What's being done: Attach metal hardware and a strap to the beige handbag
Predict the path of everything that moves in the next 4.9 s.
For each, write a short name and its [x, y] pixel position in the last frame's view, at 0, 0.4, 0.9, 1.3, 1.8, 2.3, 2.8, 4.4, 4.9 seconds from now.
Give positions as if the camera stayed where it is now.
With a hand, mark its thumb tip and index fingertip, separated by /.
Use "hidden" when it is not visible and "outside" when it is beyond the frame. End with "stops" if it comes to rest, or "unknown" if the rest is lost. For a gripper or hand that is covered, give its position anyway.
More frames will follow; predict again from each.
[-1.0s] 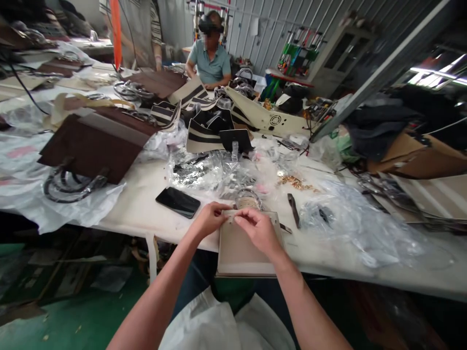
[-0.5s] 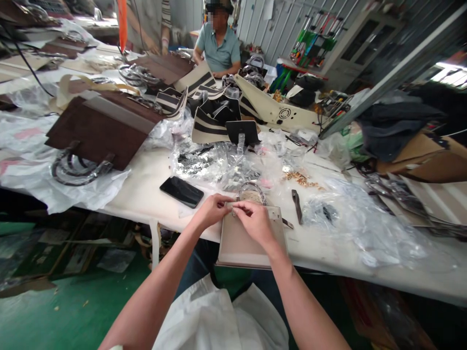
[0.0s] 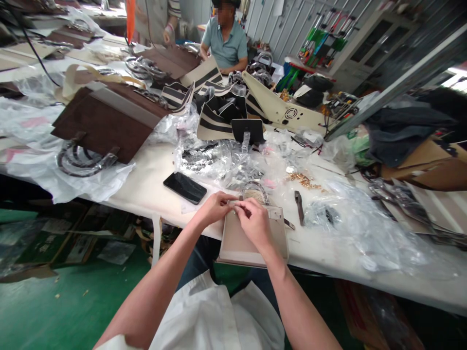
beige handbag panel: [250, 236] [253, 234] [252, 236] [253, 235] [255, 237] [255, 237] [255, 237] [256, 237] [264, 238]
left hand: [234, 206]/[239, 200] [232, 207]/[238, 200] [238, 206]/[237, 200] [243, 200]/[240, 194] [254, 201]/[255, 197] [262, 204]/[264, 200] [263, 208]/[266, 203] [254, 209]/[256, 204] [254, 206]/[251, 202]
right hand: [239, 207]/[234, 204] [276, 218]/[270, 214] [266, 223]/[263, 219] [269, 223]/[264, 221] [274, 228]/[262, 225] [272, 231]/[260, 225] [269, 230]/[257, 226] [272, 235]/[260, 233] unknown

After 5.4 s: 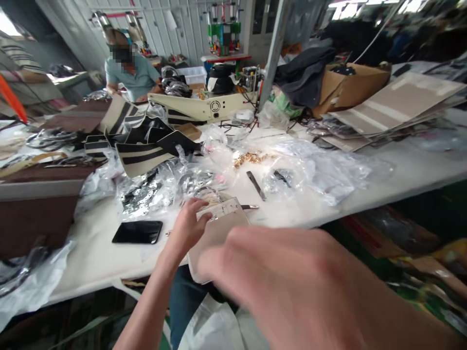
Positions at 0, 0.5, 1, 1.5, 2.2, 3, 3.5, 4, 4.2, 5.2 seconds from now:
beige handbag panel: [217, 231] [221, 242] stops
flat dark metal tool: [256, 186] [256, 186] [256, 186] [256, 186] [256, 186] [256, 186] [256, 186] [256, 186] [253, 185] [233, 203]
left hand: [207, 212]/[210, 206] [224, 210]/[227, 201] stops
right hand: [239, 241]/[218, 248] [234, 212]/[227, 208] [233, 211]/[231, 213] [234, 211]/[231, 214] [233, 209]/[231, 213] [231, 206]/[231, 204] [232, 208]/[229, 208] [238, 197]/[233, 196] [247, 180]/[248, 175] [225, 182]/[234, 199]

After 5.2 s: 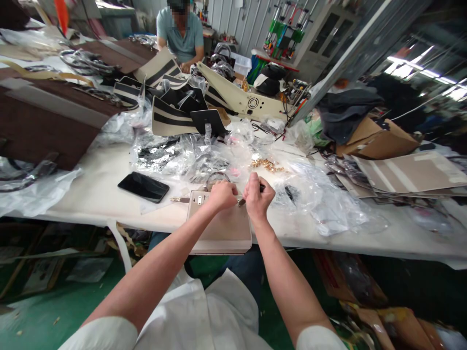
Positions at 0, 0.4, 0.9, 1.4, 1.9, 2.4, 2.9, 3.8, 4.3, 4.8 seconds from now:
flat dark metal tool: [250, 195] [248, 195] [244, 192] [247, 192] [245, 195] [248, 189] [240, 191] [243, 194] [242, 195] [247, 194]
left hand: [232, 199]/[235, 196] [233, 199]/[235, 196] [231, 199]/[235, 197] [233, 197]/[235, 196] [233, 197]/[236, 196] [233, 199]/[235, 196] [233, 199]/[235, 196] [233, 200]/[236, 198] [230, 199]/[236, 198] [190, 183]/[193, 179]
right hand: [254, 174]/[251, 192] [249, 175]/[248, 192] [246, 176]/[241, 192] [248, 174]/[247, 194] [250, 161]/[255, 183] [256, 160]/[258, 183] [243, 166]/[247, 187] [248, 172]/[248, 193] [247, 173]/[248, 194] [252, 170]/[253, 186]

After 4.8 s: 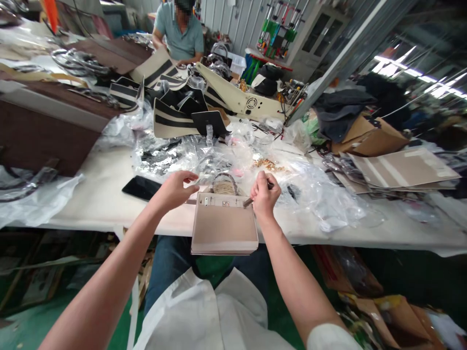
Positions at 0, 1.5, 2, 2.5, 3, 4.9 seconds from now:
beige handbag panel: [225, 224] [218, 228] [216, 229] [218, 230] [217, 231] [218, 227]
flat dark metal tool: [257, 195] [213, 195] [213, 194] [214, 194] [210, 196] [219, 192]
left hand: [198, 186]/[200, 181] [199, 203]/[203, 197] [200, 205]/[203, 196] [201, 204]/[203, 197] [200, 204]/[203, 196] [202, 201]/[202, 194]
right hand: [261, 171]/[261, 187] [202, 174]/[208, 194] [210, 160]/[219, 183] [211, 153]/[219, 176] [205, 166]/[213, 188] [227, 160]/[229, 184]

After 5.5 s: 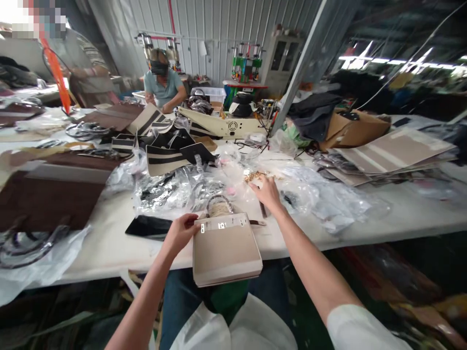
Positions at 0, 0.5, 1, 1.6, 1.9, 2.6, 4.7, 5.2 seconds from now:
long beige strap strip: [128, 282] [128, 282] [128, 282] [128, 282] hidden hidden [116, 349] hidden
left hand: [200, 227]/[199, 220] [201, 227]/[200, 221] [197, 231]/[197, 222] [142, 284]/[140, 282] [164, 267]/[161, 262] [184, 258]/[175, 251] [120, 281]/[120, 281] unknown
right hand: [250, 184]/[255, 183] [246, 219]/[243, 216] [246, 218]/[245, 213] [266, 228]/[268, 222] [268, 226]/[265, 222] [272, 227]/[269, 222] [263, 230]/[267, 225] [268, 228]/[264, 227]

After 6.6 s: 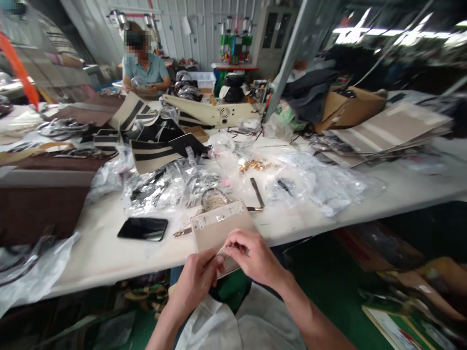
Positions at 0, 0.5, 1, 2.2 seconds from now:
beige handbag panel: [222, 231] [222, 231] [222, 231] [222, 244]
long beige strap strip: [217, 259] hidden hidden [169, 292]

